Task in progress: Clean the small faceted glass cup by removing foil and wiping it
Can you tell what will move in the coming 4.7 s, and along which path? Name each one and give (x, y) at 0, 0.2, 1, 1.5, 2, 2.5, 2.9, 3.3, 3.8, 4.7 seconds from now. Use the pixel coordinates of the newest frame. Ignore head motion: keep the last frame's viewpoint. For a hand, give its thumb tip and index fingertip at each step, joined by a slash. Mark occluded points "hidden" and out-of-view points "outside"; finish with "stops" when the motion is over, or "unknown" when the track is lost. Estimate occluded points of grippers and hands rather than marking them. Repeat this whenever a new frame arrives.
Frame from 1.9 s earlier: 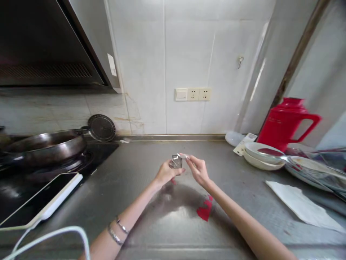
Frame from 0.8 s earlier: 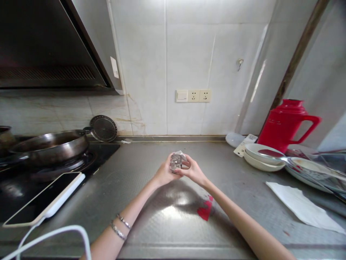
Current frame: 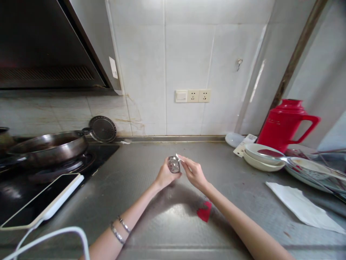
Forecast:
small faceted glass cup: (174, 165) (174, 165) (173, 166) (174, 166) (176, 168) (176, 168) (176, 169) (179, 174) (177, 171) (176, 168)
small white wipe: (178, 157) (176, 161) (175, 161) (177, 158) (179, 158) (178, 158) (175, 161) (175, 165) (174, 166) (176, 162)
right hand: (183, 163)/(177, 160) (182, 167)/(175, 161) (181, 168)/(174, 162) (182, 165)/(176, 159) (184, 163)/(178, 162) (183, 163)/(177, 162) (181, 166)/(174, 164) (180, 168)/(173, 169) (182, 171)/(173, 166) (184, 169)/(174, 162)

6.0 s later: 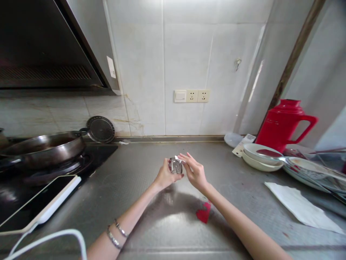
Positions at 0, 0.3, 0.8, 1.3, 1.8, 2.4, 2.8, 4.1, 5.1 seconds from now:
small white wipe: (177, 158) (167, 175) (169, 172) (171, 170) (177, 162) (177, 163) (178, 156) (178, 158) (175, 160)
right hand: (184, 165)/(176, 160) (177, 178)/(167, 173) (179, 175)/(170, 171) (181, 174)/(171, 169) (184, 169)/(176, 165) (186, 170)/(177, 165) (185, 164)/(177, 157) (177, 169)/(174, 161) (182, 165)/(175, 164)

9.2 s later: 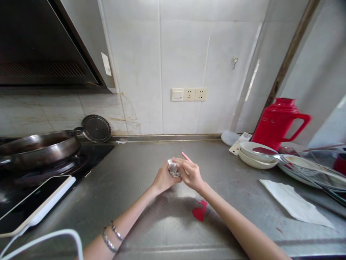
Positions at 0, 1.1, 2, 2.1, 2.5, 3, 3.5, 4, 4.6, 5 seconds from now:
small faceted glass cup: (174, 170) (172, 165) (171, 165) (171, 165) (170, 162) (171, 160) (171, 162) stops
small white wipe: (170, 162) (174, 155) (169, 165) (171, 161) (169, 165) (166, 169) (169, 165) (172, 153) stops
left hand: (182, 178)/(177, 163) (182, 172)/(174, 160) (179, 172)/(175, 164) (180, 172)/(175, 163) (178, 171)/(173, 161) (176, 170)/(171, 159) (179, 172)/(174, 162) (178, 165)/(175, 166) (177, 166)/(177, 165) (179, 177)/(170, 153)
right hand: (179, 167)/(171, 165) (181, 161)/(175, 158) (178, 170)/(169, 167) (180, 167)/(171, 164) (179, 170)/(170, 167) (176, 174)/(167, 172) (177, 171)/(169, 166) (177, 169)/(172, 153) (172, 174)/(173, 155) (170, 172)/(170, 157)

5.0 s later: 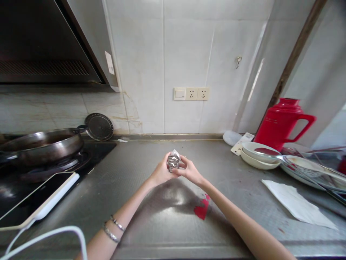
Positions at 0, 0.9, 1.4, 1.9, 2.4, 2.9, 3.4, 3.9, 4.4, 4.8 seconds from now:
small faceted glass cup: (173, 162) (173, 164) (174, 164) (174, 165) (177, 168) (178, 171) (176, 171) (174, 168) (174, 167) (174, 165)
small white wipe: (175, 152) (174, 155) (177, 155) (176, 156) (175, 159) (174, 163) (170, 166) (170, 163) (171, 164) (174, 158)
left hand: (181, 176)/(173, 152) (183, 173)/(177, 158) (183, 173)/(177, 157) (183, 174)/(176, 157) (183, 177)/(178, 163) (185, 181)/(182, 168) (185, 178)/(185, 170) (183, 174)/(182, 168) (181, 173)/(180, 167) (182, 172)/(177, 164)
right hand: (173, 170)/(172, 155) (181, 160)/(175, 157) (183, 161)/(177, 158) (183, 162)/(177, 158) (182, 163)/(175, 163) (181, 167)/(175, 166) (179, 169)/(172, 166) (179, 168)/(171, 164) (180, 169)/(172, 164) (181, 164)/(174, 160)

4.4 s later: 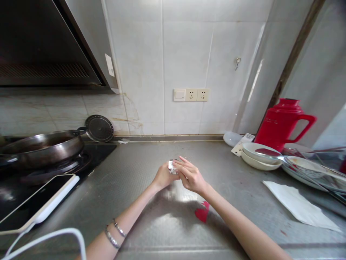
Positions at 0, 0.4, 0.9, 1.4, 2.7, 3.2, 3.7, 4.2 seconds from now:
small faceted glass cup: (174, 168) (174, 166) (174, 166) (174, 166) (172, 163) (170, 160) (172, 165) (173, 165)
small white wipe: (171, 165) (174, 160) (174, 159) (174, 158) (169, 166) (176, 160) (166, 171) (166, 171)
left hand: (181, 174)/(180, 169) (182, 174)/(177, 166) (181, 172)/(176, 163) (181, 173)/(176, 164) (179, 172)/(176, 166) (179, 166)/(173, 160) (178, 175)/(176, 169) (177, 176)/(174, 171)
right hand: (180, 171)/(171, 166) (181, 166)/(174, 162) (181, 166)/(174, 162) (182, 165)/(175, 161) (179, 172)/(170, 167) (182, 166)/(175, 161) (178, 175)/(168, 171) (176, 176)/(167, 172)

